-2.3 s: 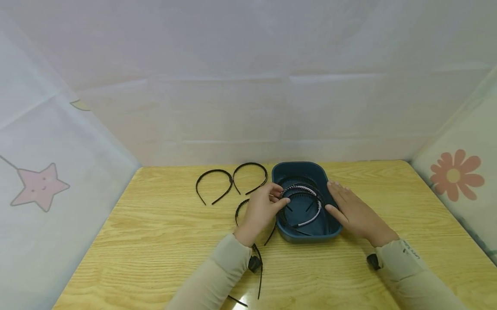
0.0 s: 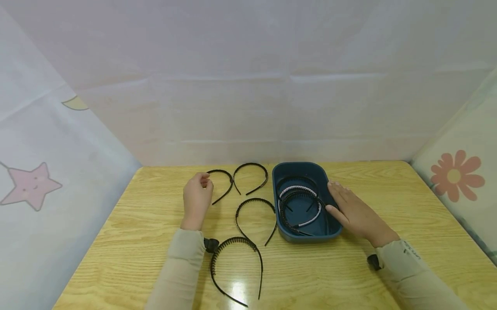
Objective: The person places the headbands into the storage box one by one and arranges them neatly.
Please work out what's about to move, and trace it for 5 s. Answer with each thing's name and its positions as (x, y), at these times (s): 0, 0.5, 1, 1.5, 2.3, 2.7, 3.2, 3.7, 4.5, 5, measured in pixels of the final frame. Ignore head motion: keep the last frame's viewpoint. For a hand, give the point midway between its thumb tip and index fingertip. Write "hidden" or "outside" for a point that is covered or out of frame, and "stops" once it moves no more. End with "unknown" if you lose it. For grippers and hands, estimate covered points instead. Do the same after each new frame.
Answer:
thin black headband: (216, 185) (216, 185) (214, 186) (214, 186) (211, 187) (219, 180) (233, 176) (250, 172) (279, 174) (295, 178)
left hand: (204, 178) (194, 186) (194, 191) (193, 192) (190, 194) (195, 189) (208, 184) (224, 181) (255, 183) (270, 186)

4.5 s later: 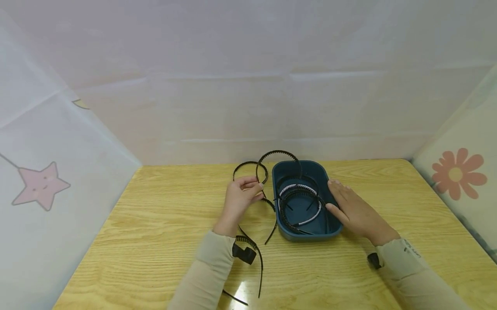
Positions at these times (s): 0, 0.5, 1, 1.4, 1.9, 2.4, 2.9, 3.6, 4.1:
thin black headband: (279, 173) (295, 176) (300, 184) (299, 192) stops
left hand: (255, 182) (270, 185) (279, 187) (277, 185) (269, 185) (249, 180) (229, 178) (229, 180) (230, 183)

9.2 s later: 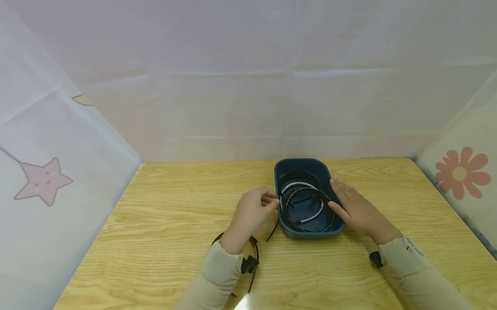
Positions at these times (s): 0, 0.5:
left hand: (272, 201) (246, 212)

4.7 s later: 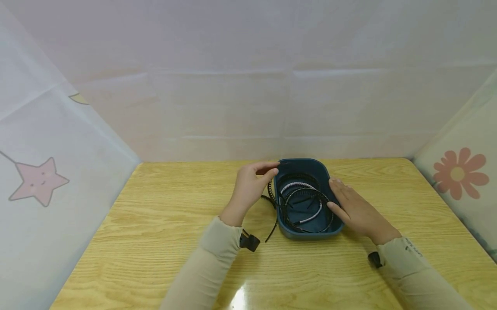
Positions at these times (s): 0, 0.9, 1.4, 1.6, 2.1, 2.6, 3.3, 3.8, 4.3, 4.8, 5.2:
black wide-tooth comb headband: (295, 188) (304, 194) stops
slim black toothed headband: (261, 218) (261, 218) (261, 218) (261, 218) (261, 218) (261, 218) (257, 216) (256, 217) (255, 213) (253, 208) (258, 205)
left hand: (272, 167) (287, 167) (280, 172) (271, 174) (244, 180) (237, 194) (236, 206) (235, 206) (232, 199) (231, 191) (234, 187)

